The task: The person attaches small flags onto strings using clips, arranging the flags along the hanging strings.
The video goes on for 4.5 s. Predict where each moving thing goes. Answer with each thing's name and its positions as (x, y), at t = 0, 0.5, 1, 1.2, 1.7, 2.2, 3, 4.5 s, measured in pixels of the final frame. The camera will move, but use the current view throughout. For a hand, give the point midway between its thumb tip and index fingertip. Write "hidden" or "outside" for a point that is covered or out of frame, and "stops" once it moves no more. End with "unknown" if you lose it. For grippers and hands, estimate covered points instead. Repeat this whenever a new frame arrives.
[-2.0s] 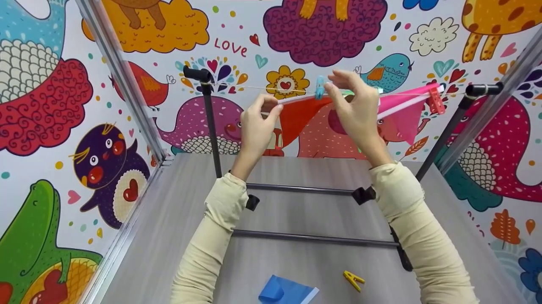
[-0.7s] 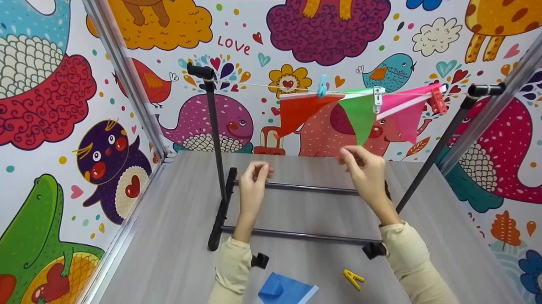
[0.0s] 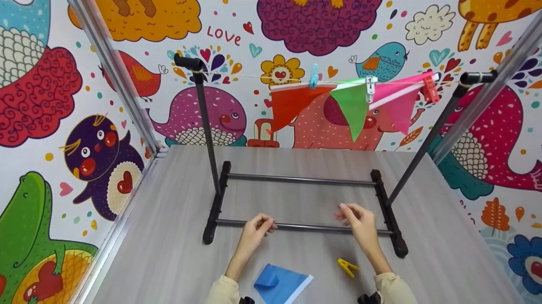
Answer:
blue triangular flag: (282, 284) (282, 284) (287, 283) (291, 277) (292, 264) (291, 263) (288, 266) (274, 273)
yellow clip: (347, 267) (347, 267) (347, 265) (347, 264) (347, 263) (346, 260) (330, 250) (331, 259)
left hand: (273, 225) (285, 261) (282, 274) (283, 270) (281, 260) (282, 254) (284, 256) (276, 251)
right hand: (340, 212) (344, 237) (346, 265) (345, 267) (344, 267) (345, 262) (333, 251) (331, 262)

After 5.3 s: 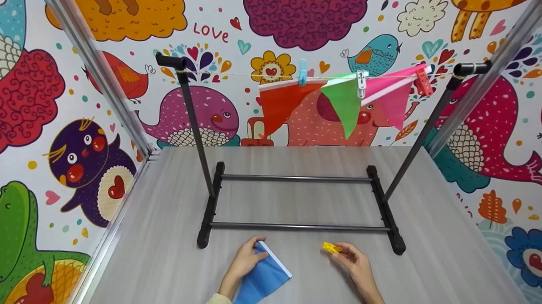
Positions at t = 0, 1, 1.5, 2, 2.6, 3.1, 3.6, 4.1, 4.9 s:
blue triangular flag: (266, 276) (284, 264) stops

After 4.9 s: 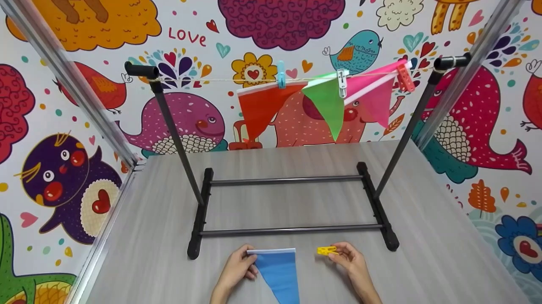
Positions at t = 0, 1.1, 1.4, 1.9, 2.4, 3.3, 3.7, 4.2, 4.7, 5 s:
blue triangular flag: (279, 271) (278, 270) (280, 268) (283, 261) (282, 260) (284, 260) (283, 259) (284, 258) (284, 259) (279, 253)

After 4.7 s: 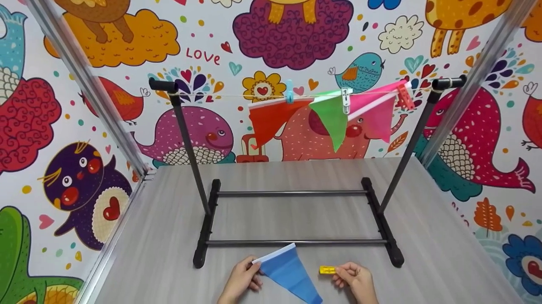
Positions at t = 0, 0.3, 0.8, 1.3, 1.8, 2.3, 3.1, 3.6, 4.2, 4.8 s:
blue triangular flag: (288, 271) (283, 265) (261, 239) (230, 194) (225, 174) (222, 154) (222, 128) (225, 124) (220, 122) (225, 122)
yellow clip: (329, 270) (329, 270) (328, 252) (334, 204) (318, 182) (300, 156) (254, 98) (240, 93) (239, 95) (236, 92)
left hand: (260, 267) (256, 264) (234, 242) (204, 205) (195, 182) (191, 153) (195, 115) (198, 106) (196, 103) (189, 109)
right hand: (335, 272) (334, 271) (336, 254) (344, 208) (326, 185) (309, 157) (262, 99) (246, 93) (240, 96) (238, 93)

